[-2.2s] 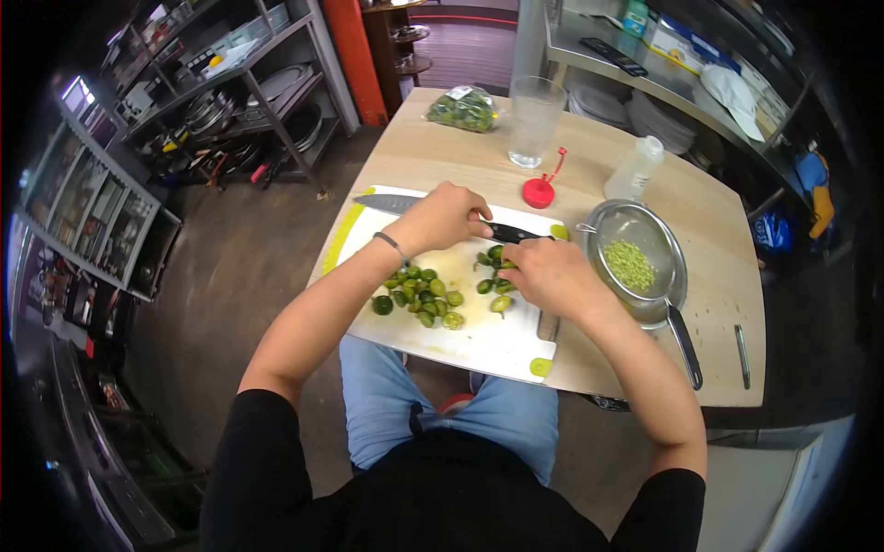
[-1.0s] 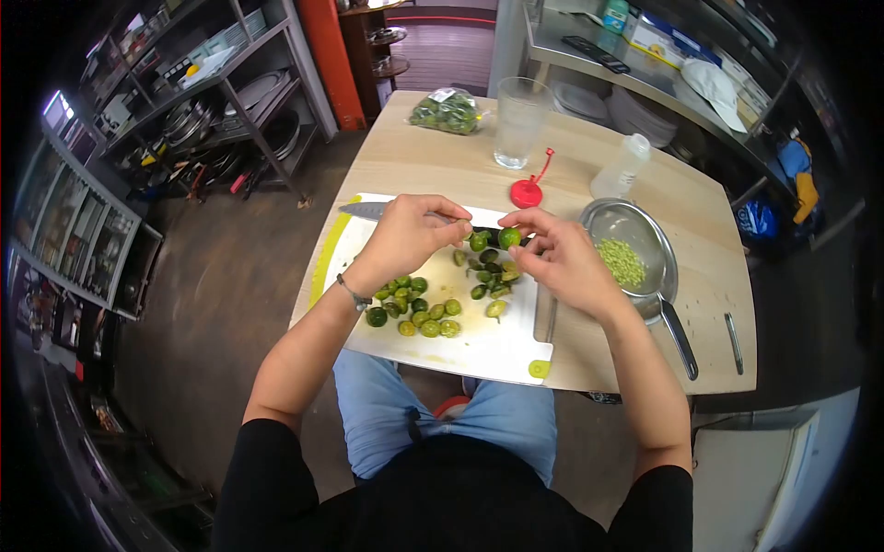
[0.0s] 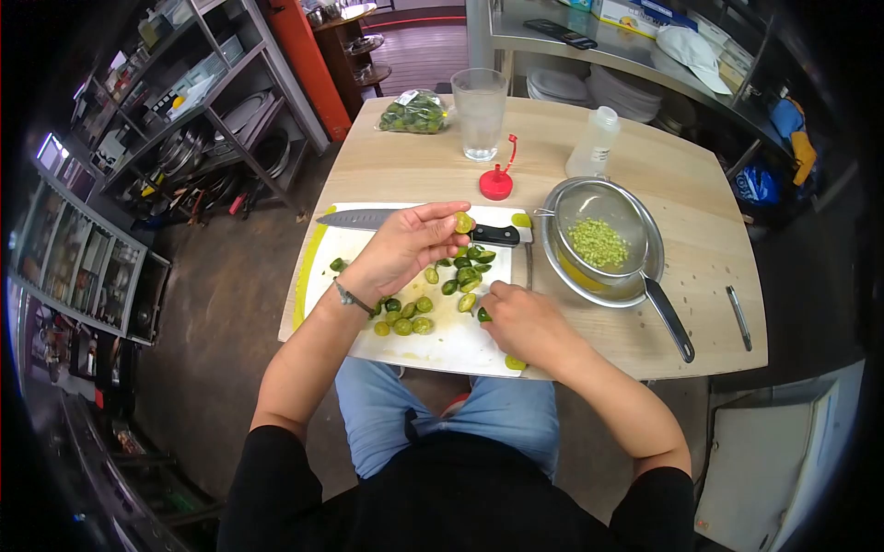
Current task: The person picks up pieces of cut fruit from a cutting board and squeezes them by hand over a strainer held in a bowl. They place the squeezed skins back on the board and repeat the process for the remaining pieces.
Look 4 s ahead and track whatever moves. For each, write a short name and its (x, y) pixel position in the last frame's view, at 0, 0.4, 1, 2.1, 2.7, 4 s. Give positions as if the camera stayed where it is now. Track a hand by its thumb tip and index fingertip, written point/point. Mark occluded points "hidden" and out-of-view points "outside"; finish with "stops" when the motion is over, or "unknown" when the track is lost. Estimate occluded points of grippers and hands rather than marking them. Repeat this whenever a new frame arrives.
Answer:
green calamansi half: (464, 222) (584, 205) (605, 223) hidden hidden (608, 193)
green calamansi half: (485, 315) (628, 215) (619, 227) (623, 214) hidden (647, 194)
left hand: (451, 220)/(466, 205) (590, 211)/(589, 192) (610, 232)/(609, 214) (607, 204)/(609, 191) (613, 196)/(617, 191) (616, 202)/(617, 190)
right hand: (486, 322)/(488, 306) (627, 228)/(627, 210) (627, 232)/(621, 222) (625, 217)/(629, 216) (638, 215)/(624, 202) (641, 200)/(639, 199)

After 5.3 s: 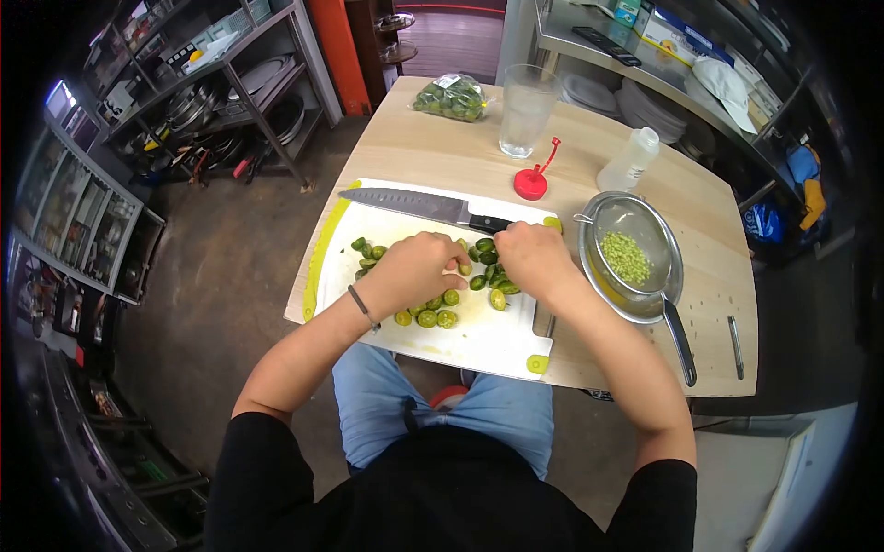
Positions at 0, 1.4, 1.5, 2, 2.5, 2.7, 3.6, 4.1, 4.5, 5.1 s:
green calamansi half: hidden hidden hidden hidden hidden hidden (417, 269) (436, 243) (519, 242) (629, 245)
green calamansi half: hidden hidden hidden hidden hidden hidden hidden (571, 278) (684, 212) (648, 260)
left hand: (462, 281)/(458, 264) (478, 283)/(475, 269) (478, 283)/(475, 269) (479, 282)/(478, 268) (454, 228)/(451, 221) (440, 243)/(438, 232) (419, 282)/(418, 262) (438, 248)/(441, 230) (685, 205)/(677, 198) (652, 233)/(644, 226)
right hand: (508, 246)/(509, 245) (660, 235)/(659, 234) (666, 229)/(663, 229) (675, 217)/(673, 214) (663, 220)/(659, 220) (662, 224)/(657, 224) (462, 297)/(452, 287) (567, 290)/(570, 273) (680, 211)/(677, 202) (661, 268)/(655, 260)

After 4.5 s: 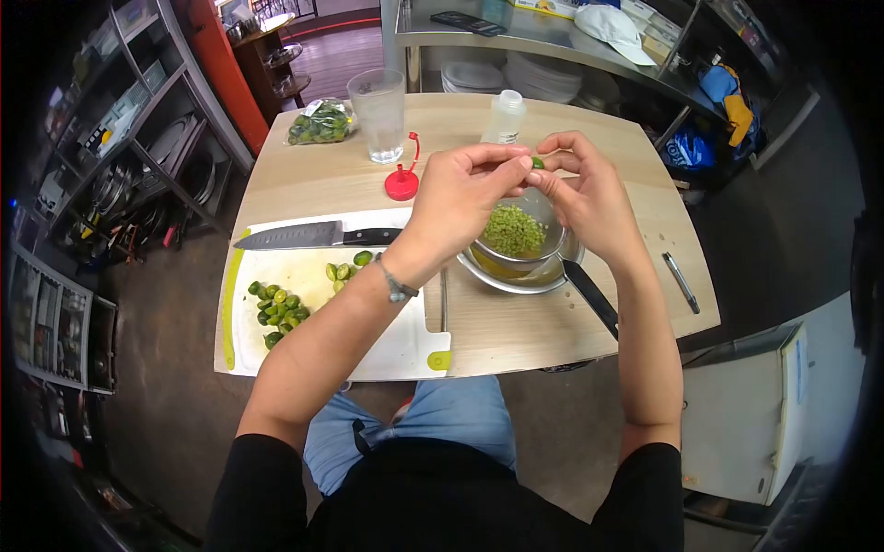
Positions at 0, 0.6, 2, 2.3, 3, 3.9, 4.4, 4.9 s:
green calamansi half: (382, 248) (503, 216) (509, 217) hidden hidden (495, 188) (342, 273) hidden
green calamansi half: (537, 163) (534, 224) (523, 226) (520, 219) hidden hidden (373, 270) hidden
left hand: (528, 155)/(528, 150) (523, 196)/(517, 191) (491, 216)/(497, 216) (495, 214)/(494, 214) (486, 206)/(497, 204) (497, 197)/(494, 186) (345, 262)/(345, 247) (295, 312)/(297, 292)
right hand: (529, 163)/(529, 155) (551, 228)/(542, 221) (525, 232)/(534, 222) (535, 225)/(530, 221) (531, 210)/(530, 209) (528, 206)/(533, 202) (377, 280)/(376, 263) (333, 330)/(322, 316)

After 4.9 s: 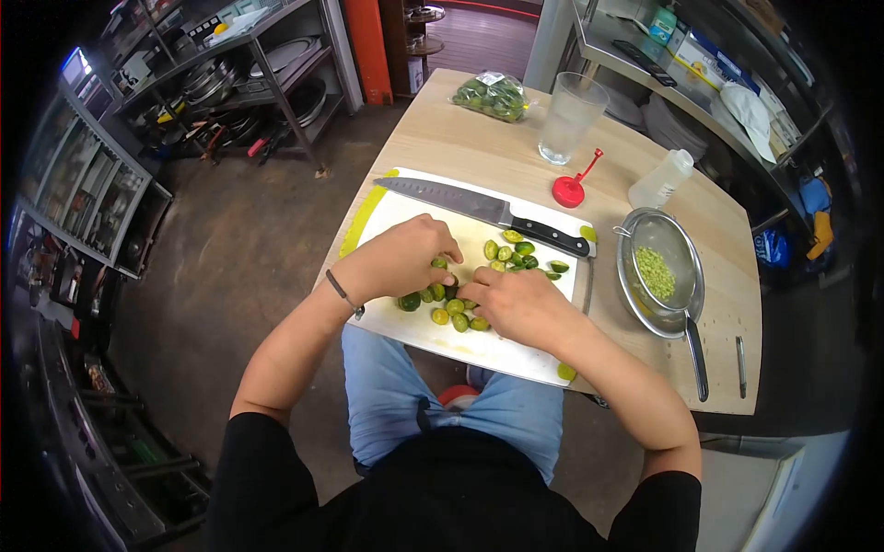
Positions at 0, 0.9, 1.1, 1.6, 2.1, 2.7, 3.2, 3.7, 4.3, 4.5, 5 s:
green calamansi half: (470, 304) (606, 258) (655, 260) (643, 260) (653, 259) hidden hidden hidden hidden hidden hidden
green calamansi half: hidden hidden hidden (437, 272) (444, 266) (465, 257) (510, 231) (666, 277) (671, 276) (672, 276) (658, 262)
left hand: (446, 278)/(454, 258) (450, 287)/(457, 270) (446, 288)/(458, 271) (439, 276)/(448, 269) (448, 272)/(455, 257) (466, 269)/(483, 250) (524, 246)/(528, 218) (674, 286)/(676, 275) (662, 280)/(669, 280) (677, 271)/(684, 269) (670, 275)/(672, 276)
right hand: (481, 309)/(472, 292) (605, 272)/(603, 250) (655, 268)/(653, 254) (658, 267)/(653, 261) (662, 258)/(658, 250) (662, 250)/(656, 243) (593, 264)/(591, 252) (588, 353)/(587, 344) stops

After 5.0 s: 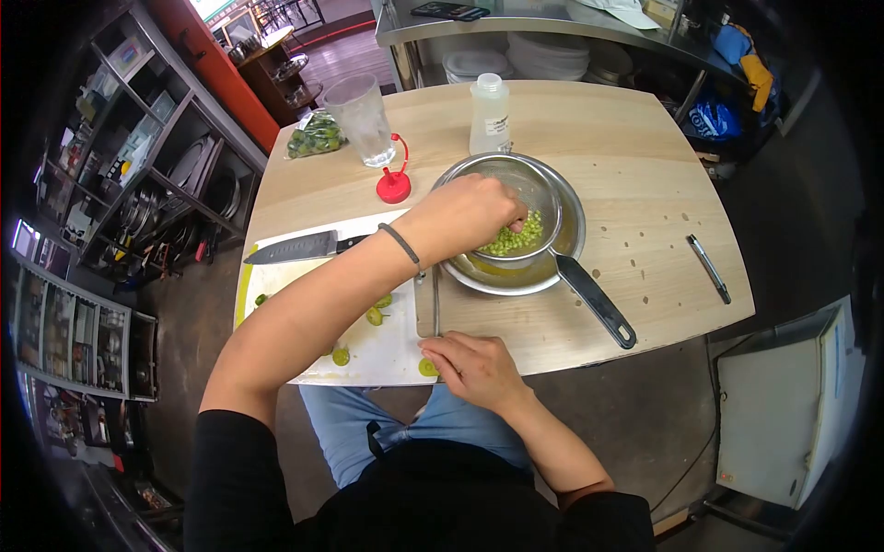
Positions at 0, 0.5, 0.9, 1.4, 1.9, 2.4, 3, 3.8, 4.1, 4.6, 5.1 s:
green calamansi half: (488, 212) (442, 210) (402, 208) (328, 280) (328, 280) (328, 280) hidden hidden hidden hidden hidden
green calamansi half: (341, 356) (341, 356) (341, 356) (340, 357) (353, 342) (363, 333) (528, 187) (511, 183) (506, 180) (493, 215) (499, 209)
green calamansi half: (310, 329) (310, 329) (310, 329) (310, 329) (310, 320) (310, 311) (449, 200) (486, 211) hidden hidden hidden
left hand: (506, 219)/(513, 218) (501, 238)/(509, 230) (403, 219)/(404, 200) (300, 283)/(298, 265) (308, 338)/(306, 326) (309, 317)/(315, 302) (450, 212)/(455, 183) (482, 207)/(491, 203) (490, 193)/(496, 183) (472, 212)/(473, 205) (460, 201)/(471, 199)
right hand: (429, 350)/(425, 343) (427, 351)/(422, 343) (425, 345)/(422, 338) (340, 364)/(340, 351) (352, 353)/(343, 342) (367, 337)/(362, 327) (526, 189)/(515, 177) (519, 179)/(504, 167) (505, 179)/(494, 170) (497, 225)/(505, 224) (501, 211)/(492, 202)

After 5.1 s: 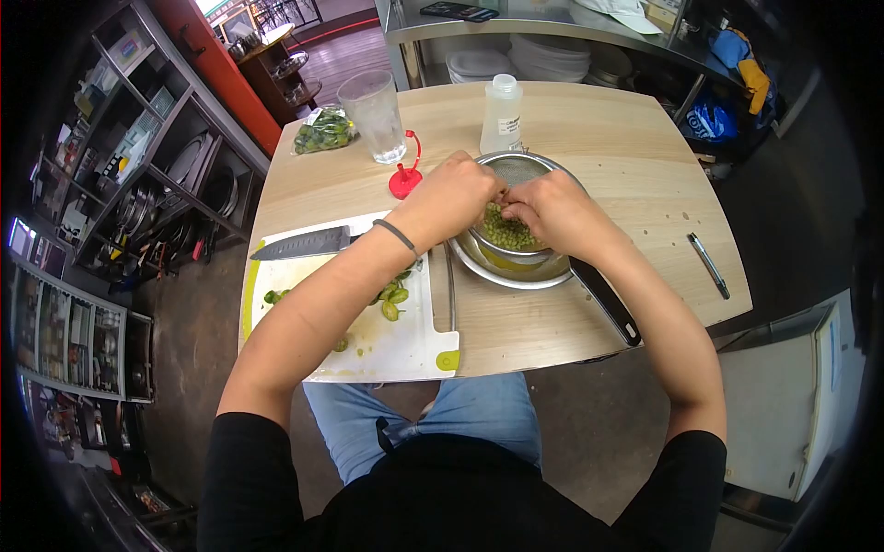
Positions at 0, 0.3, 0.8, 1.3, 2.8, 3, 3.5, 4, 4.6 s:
green calamansi half: hidden (495, 184) (499, 196) (502, 208) hidden hidden hidden hidden hidden
green calamansi half: (341, 344) (341, 344) (341, 344) (341, 344) (349, 331) (362, 335) (418, 278) (502, 194) (541, 187)
green calamansi half: hidden hidden hidden hidden (321, 336) (324, 330) (331, 314) (481, 180) (523, 176)
left hand: (477, 197)/(488, 195) (489, 187)/(494, 181) (480, 197)/(495, 190) (491, 202)/(503, 196) (323, 345)/(322, 325) (330, 333)/(330, 318) (329, 319)/(334, 302) (477, 189)/(484, 160) (518, 183)/(526, 158)
right hand: (519, 208)/(510, 198) (520, 205)/(515, 193) (511, 205)/(521, 202) (523, 206)/(526, 198) (347, 335)/(349, 324) (363, 342)/(359, 326) (366, 339)/(362, 332) (500, 206)/(483, 170) (539, 196)/(531, 177)

